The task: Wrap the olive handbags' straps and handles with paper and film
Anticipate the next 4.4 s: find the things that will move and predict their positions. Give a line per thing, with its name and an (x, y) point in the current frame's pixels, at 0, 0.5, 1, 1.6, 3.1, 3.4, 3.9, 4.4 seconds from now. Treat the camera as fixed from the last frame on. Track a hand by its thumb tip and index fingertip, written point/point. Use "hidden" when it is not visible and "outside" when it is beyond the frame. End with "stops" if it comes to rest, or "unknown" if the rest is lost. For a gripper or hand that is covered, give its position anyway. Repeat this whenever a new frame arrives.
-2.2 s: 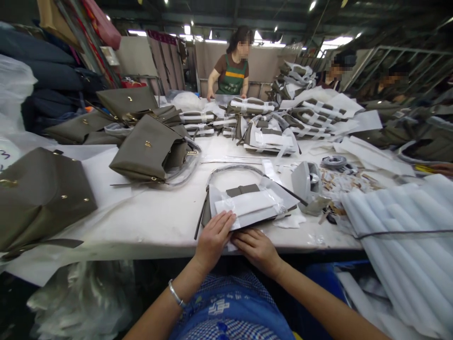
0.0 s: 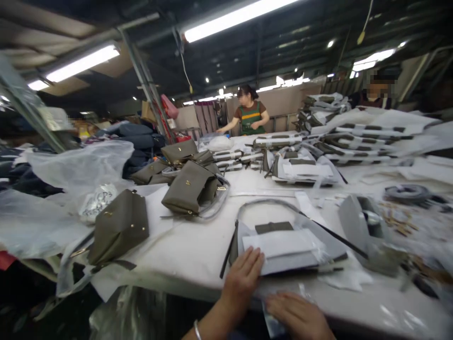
olive handbag wrapped in white paper and film: (283, 246) (278, 244) (276, 242) (275, 244) (272, 245) (276, 246) (275, 244) (272, 245)
piece of clear tape: (273, 319) (265, 283) (261, 266) (258, 258) hidden hidden hidden hidden
left hand: (258, 272)/(264, 257) (256, 275)/(263, 259) (254, 275)/(260, 266) stops
right hand: (281, 318)/(266, 313) (272, 279)/(260, 276) (260, 257)/(261, 262) (262, 256)/(261, 247) (387, 217)/(386, 220) (425, 260)/(422, 264) (407, 281)/(411, 287) (411, 324)/(397, 317)

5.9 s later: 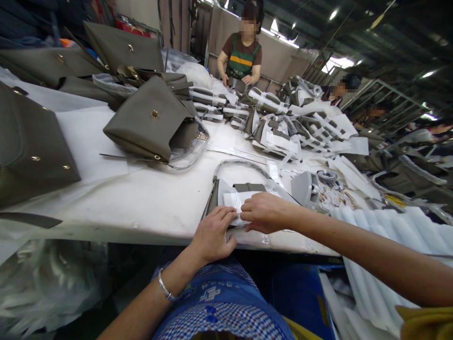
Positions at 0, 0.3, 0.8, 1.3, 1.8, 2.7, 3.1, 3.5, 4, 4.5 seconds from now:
left hand: (232, 235)/(241, 217) (233, 236)/(241, 217) (238, 238)/(241, 219) (239, 227)/(239, 217) (239, 227)/(239, 218) (237, 225)/(239, 220) (239, 226)/(243, 219) (238, 225)/(247, 217) (234, 226)/(243, 214) (238, 235)/(248, 218)
right hand: (247, 229)/(245, 220) (252, 240)/(254, 231) (245, 230)/(244, 221) (246, 220)/(244, 217) (243, 211)/(244, 212) (234, 201)/(237, 192) (236, 202)/(232, 183) (232, 204)/(227, 183) (241, 228)/(240, 198) (246, 228)/(240, 206)

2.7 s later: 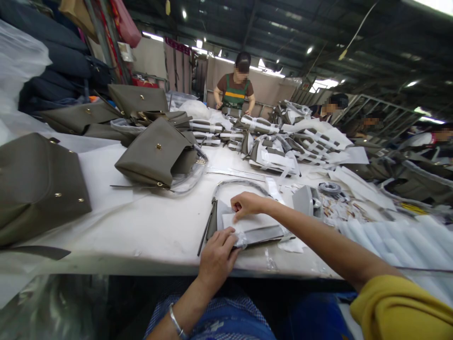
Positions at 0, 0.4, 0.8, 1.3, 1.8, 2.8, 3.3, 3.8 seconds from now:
olive handbag wrapped in white paper and film: (249, 224) (249, 222) (246, 221) (247, 222) (248, 220) (229, 209) hidden hidden
coiled olive strap in clear film: (329, 189) (329, 189) (329, 189) (329, 189) (329, 189) (329, 189) (331, 189) (324, 169)
left hand: (238, 247)/(239, 241) (239, 247)/(243, 240) (239, 247)/(246, 237) (234, 248)/(242, 235) (238, 258)/(247, 239) (253, 216)/(242, 199) unknown
right hand: (234, 222)/(236, 212) (235, 222)/(230, 203) (231, 225)/(226, 203) (241, 250)/(238, 218) (247, 250)/(238, 226) (271, 229)/(267, 212) (322, 182)/(326, 182) (322, 173)/(326, 169)

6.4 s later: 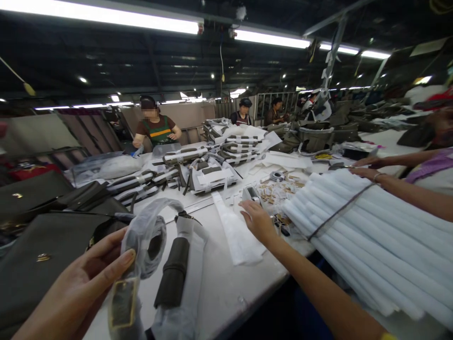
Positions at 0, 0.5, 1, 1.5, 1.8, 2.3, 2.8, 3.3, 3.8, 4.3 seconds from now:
coiled olive strap in clear film: (150, 246) (142, 239) (118, 296) outside hidden hidden hidden hidden hidden outside
small beige paper strip: hidden hidden (222, 258) (190, 250) (167, 258) (143, 271) (117, 258) (145, 258) (138, 259) (131, 258)
left hand: (135, 251)/(132, 228) (142, 245)/(142, 227) (144, 251)/(148, 224) (139, 259)/(150, 228) (147, 272)/(159, 232) (146, 272)/(150, 240) (141, 268)/(113, 220) (142, 269)/(142, 243) (119, 274)/(132, 249) (122, 286)/(121, 247)
right hand: (244, 213)/(240, 203) (227, 198)/(226, 196) (233, 262)/(227, 257) (203, 263)/(200, 261) (174, 260)/(169, 256) (153, 266)/(153, 263) (146, 251)/(149, 262) (141, 268)/(143, 269) (134, 264)/(153, 266) (125, 269)/(147, 274)

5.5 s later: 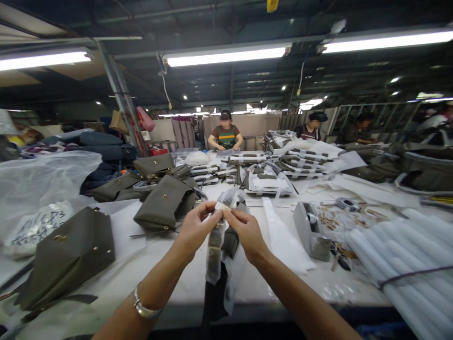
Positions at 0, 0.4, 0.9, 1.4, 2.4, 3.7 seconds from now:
coiled olive strap in clear film: (228, 206) (213, 208) (213, 208) (214, 207) (222, 209) (233, 214)
small beige paper strip: (222, 208) (208, 209) (209, 210) (211, 211) (227, 212) (230, 217)
left hand: (223, 210)/(223, 205) (218, 210)/(213, 204) (215, 209)/(211, 204) (216, 209)/(212, 204) (227, 215)/(223, 207) (233, 217)/(231, 211)
right hand: (224, 210)/(218, 214) (294, 216)/(292, 213) (322, 224)/(320, 230) (318, 250)/(319, 256) (229, 210)/(234, 224) (237, 215)/(231, 213)

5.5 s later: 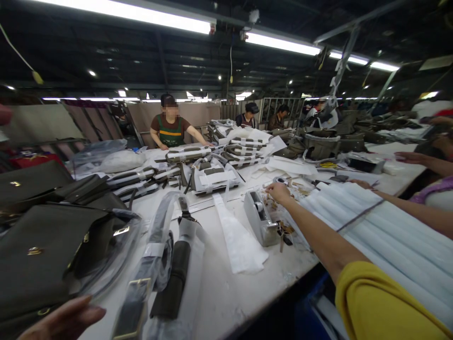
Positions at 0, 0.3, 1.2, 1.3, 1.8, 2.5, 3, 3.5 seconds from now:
brown hang tag with string: hidden (266, 180) (240, 252) (227, 254) (222, 282) (234, 293) (229, 322) hidden
right hand: (265, 188)/(267, 188) (266, 162)/(268, 165) (232, 209)/(232, 207) (232, 212)/(231, 208) (231, 233)/(232, 230) (220, 267)/(212, 247) (191, 294)/(189, 297) outside/(151, 328)

